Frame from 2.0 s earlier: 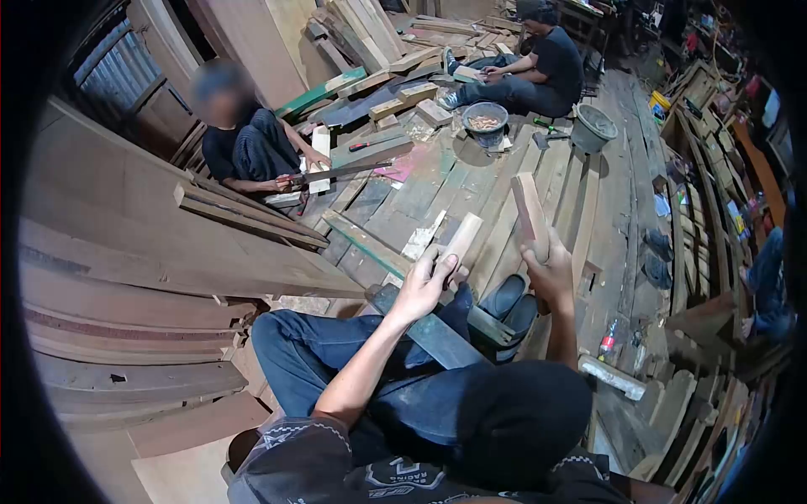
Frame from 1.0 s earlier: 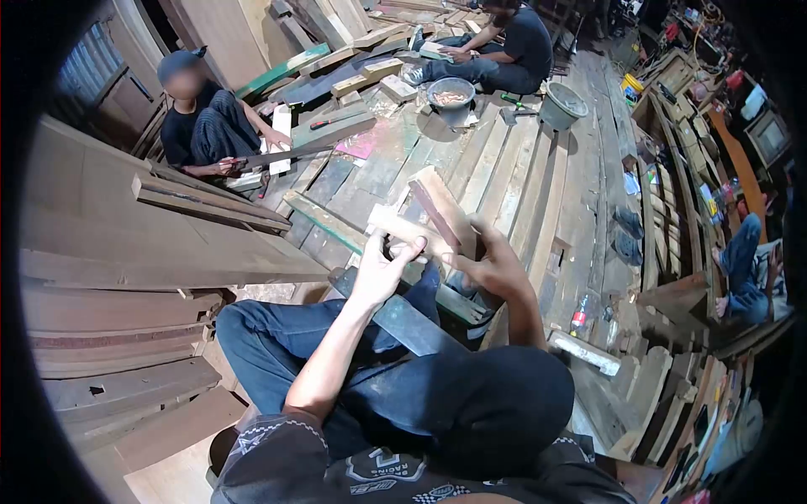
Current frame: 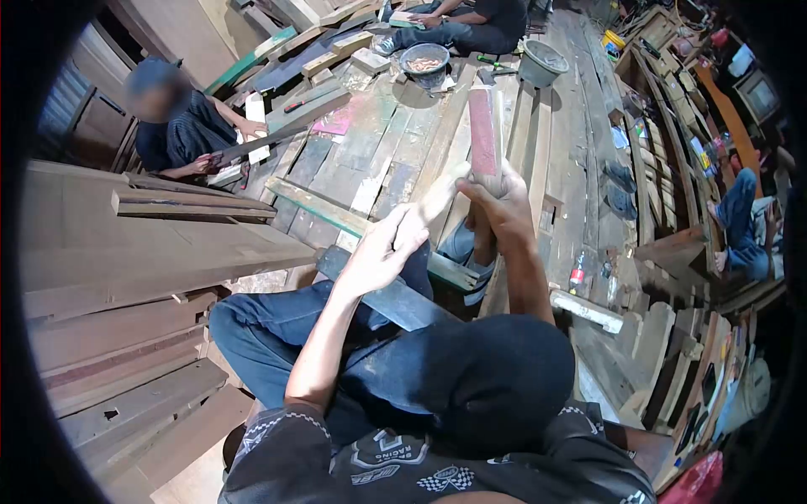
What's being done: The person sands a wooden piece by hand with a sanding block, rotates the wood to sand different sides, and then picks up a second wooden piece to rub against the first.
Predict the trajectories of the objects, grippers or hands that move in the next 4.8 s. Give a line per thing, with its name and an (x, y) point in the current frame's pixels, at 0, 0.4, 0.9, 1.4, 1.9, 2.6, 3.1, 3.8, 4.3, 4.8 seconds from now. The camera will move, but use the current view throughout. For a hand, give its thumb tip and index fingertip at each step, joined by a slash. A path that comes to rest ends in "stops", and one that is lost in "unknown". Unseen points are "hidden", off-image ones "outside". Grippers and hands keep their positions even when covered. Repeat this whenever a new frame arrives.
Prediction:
pale tapered wooden piece: (439, 198) (423, 198) (402, 202) (399, 202) (399, 200) (403, 192) (416, 196) (481, 182) (492, 182) (491, 183)
sanding block with reddish sandpaper: (485, 164) (471, 168) (444, 182) (431, 184) (423, 195) (421, 201) (473, 158) (538, 154) (548, 156) (546, 162)
left hand: (426, 235)/(420, 212) (419, 235)/(406, 217) (404, 235)/(406, 213) (403, 239)/(409, 219) (406, 241)/(409, 225) (402, 237)/(407, 213) (410, 234)/(402, 214) (545, 362)/(549, 320) (536, 373)/(517, 342) unknown
right hand: (460, 185)/(470, 171) (451, 192)/(458, 177) (448, 213)/(453, 184) (436, 222)/(440, 197) (441, 227)/(445, 206) (439, 233)/(441, 213) (457, 190)/(462, 164) (508, 170)/(516, 157) (523, 167)/(529, 158) (520, 169)/(525, 162)

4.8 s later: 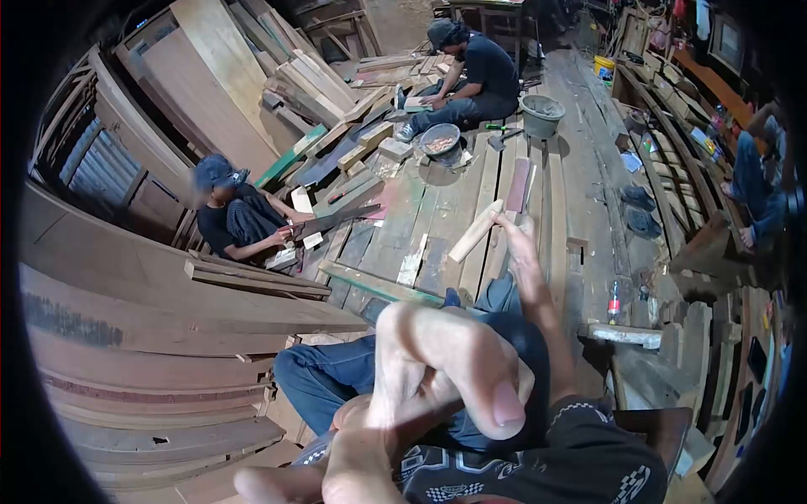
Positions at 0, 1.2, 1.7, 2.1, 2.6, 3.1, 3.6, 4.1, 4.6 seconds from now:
pale tapered wooden piece: (477, 231) (478, 230) (479, 230) (478, 230) (477, 231) (474, 233) (458, 244) stops
sanding block with reddish sandpaper: (514, 204) (517, 203) (518, 202) (516, 203) (515, 202) (512, 206) (491, 211) stops
left hand: (238, 451)/(440, 415) (284, 380)/(350, 392) (238, 358)/(374, 385) (209, 375)/(430, 333) (272, 318)/(398, 361) (392, 234)/(396, 243) (417, 244)/(419, 251) (407, 255)/(404, 261) (403, 255)/(403, 257)
right hand: (494, 215)/(500, 209) (496, 211)/(501, 208) (496, 211)/(501, 208) (496, 213)/(499, 209) (493, 214)/(499, 207) (492, 218)/(497, 207) (471, 228)/(476, 217) stops

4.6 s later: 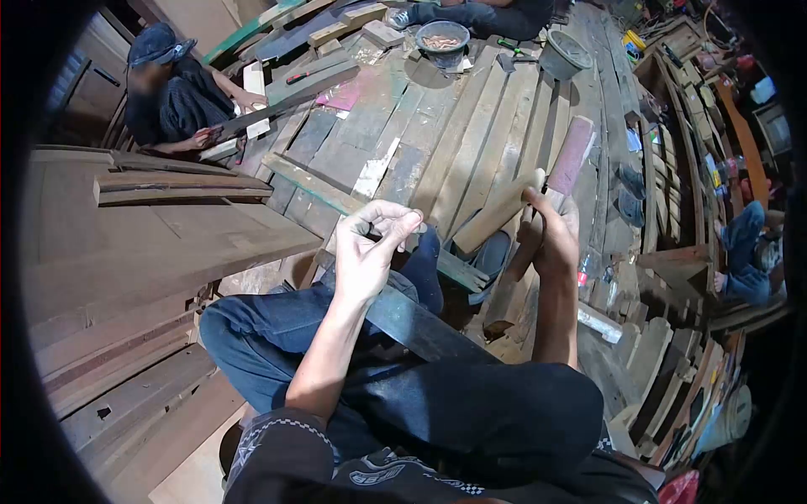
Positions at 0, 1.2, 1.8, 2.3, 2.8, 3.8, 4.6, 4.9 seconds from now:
left hand: (416, 218)/(413, 217) (416, 215)/(428, 215) (411, 218)/(417, 215) (404, 205)/(414, 215) (394, 204)/(402, 220) (386, 205)/(391, 219) (395, 206)/(391, 223) (387, 204)/(392, 224)
right hand: (529, 190)/(532, 181) (526, 191)/(531, 184) (525, 191)/(529, 184) (526, 188)/(534, 177) (523, 191)/(528, 188) (519, 192)/(524, 186) (518, 192)/(519, 194) (517, 194)/(517, 195)

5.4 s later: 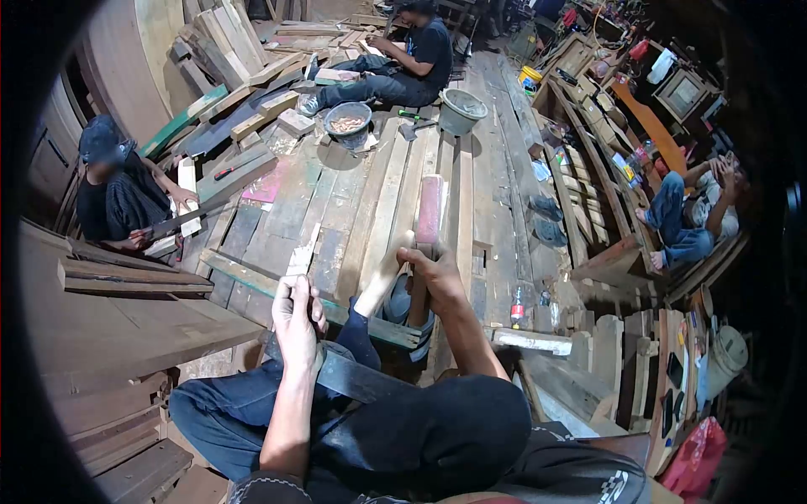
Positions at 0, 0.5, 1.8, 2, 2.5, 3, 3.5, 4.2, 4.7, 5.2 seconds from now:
pale tapered wooden piece: (383, 276) (381, 277) (373, 283) (370, 283) (368, 283) (369, 274) (368, 277) (368, 279) (344, 281) (346, 282)
sanding block with reddish sandpaper: (429, 233) (428, 232) (419, 233) (418, 234) (415, 235) (416, 234) (414, 235) (406, 237) (375, 264) (360, 276)
left hand: (299, 278)/(310, 288) (334, 290)/(329, 294) (375, 310)/(360, 291) (372, 307)/(358, 291) (368, 304)/(354, 288) (363, 302)/(351, 286) (367, 305)/(350, 286) (365, 307)/(345, 290) (352, 301)/(333, 286) (353, 300)/(335, 280)
right hand: (401, 249)/(406, 250) (399, 251)/(403, 252) (392, 257)/(399, 246) (391, 257)/(398, 249) (390, 259)/(397, 246) (391, 260)/(397, 247) (392, 259)/(396, 246) (385, 268)/(391, 249) (381, 290)/(376, 245) (382, 297)/(368, 252)

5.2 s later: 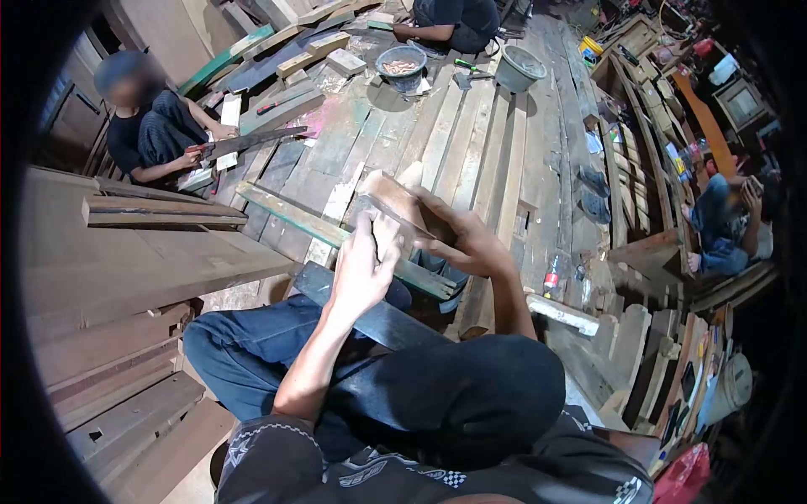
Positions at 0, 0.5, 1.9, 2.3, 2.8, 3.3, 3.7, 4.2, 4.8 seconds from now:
sanding block with reddish sandpaper: (409, 212) (449, 196) (429, 200) (422, 207) (451, 194) (406, 212) (428, 205) (441, 197) (418, 222)
right hand: (429, 237)/(420, 187) (445, 221)/(448, 197) (435, 232)/(434, 178) (438, 230)/(431, 188) (444, 221)/(447, 178) (429, 239)/(420, 189) (437, 232)/(432, 190) (443, 225)/(445, 173) (431, 254)/(422, 207)

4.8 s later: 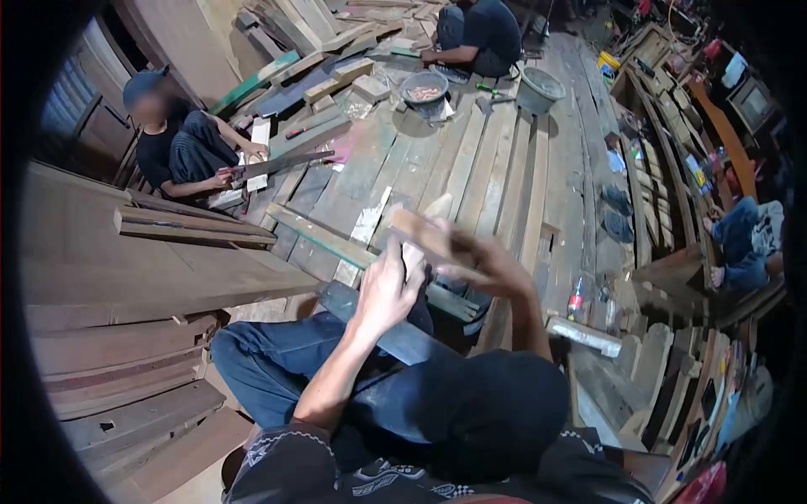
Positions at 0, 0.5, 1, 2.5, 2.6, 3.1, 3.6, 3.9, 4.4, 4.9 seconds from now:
pale tapered wooden piece: (420, 239) (422, 234) (428, 234) (542, 220) (536, 224) (530, 238) (525, 227) (516, 215) (502, 213) (491, 216)
sanding block with reddish sandpaper: (435, 244) (467, 216) (492, 226) (572, 217) (569, 219) (562, 219) (555, 225) (550, 226) (541, 226) (535, 228)
left hand: (419, 267)/(399, 242) (417, 267)/(400, 246) (433, 260)/(411, 247) (540, 202)/(529, 199) (539, 202)/(531, 203) (529, 189)/(527, 200) (518, 178)/(528, 189) (502, 168)/(514, 176) (481, 167)/(493, 172) (478, 164)/(486, 172)
right hand: (447, 274)/(439, 230) (463, 244)/(468, 210) (488, 240)/(499, 208) (554, 217)/(564, 202) (549, 220)/(556, 203) (543, 227)/(547, 216) (540, 231)/(538, 221) (535, 236)/(535, 227) (525, 240)/(526, 224) (523, 238)/(521, 225)

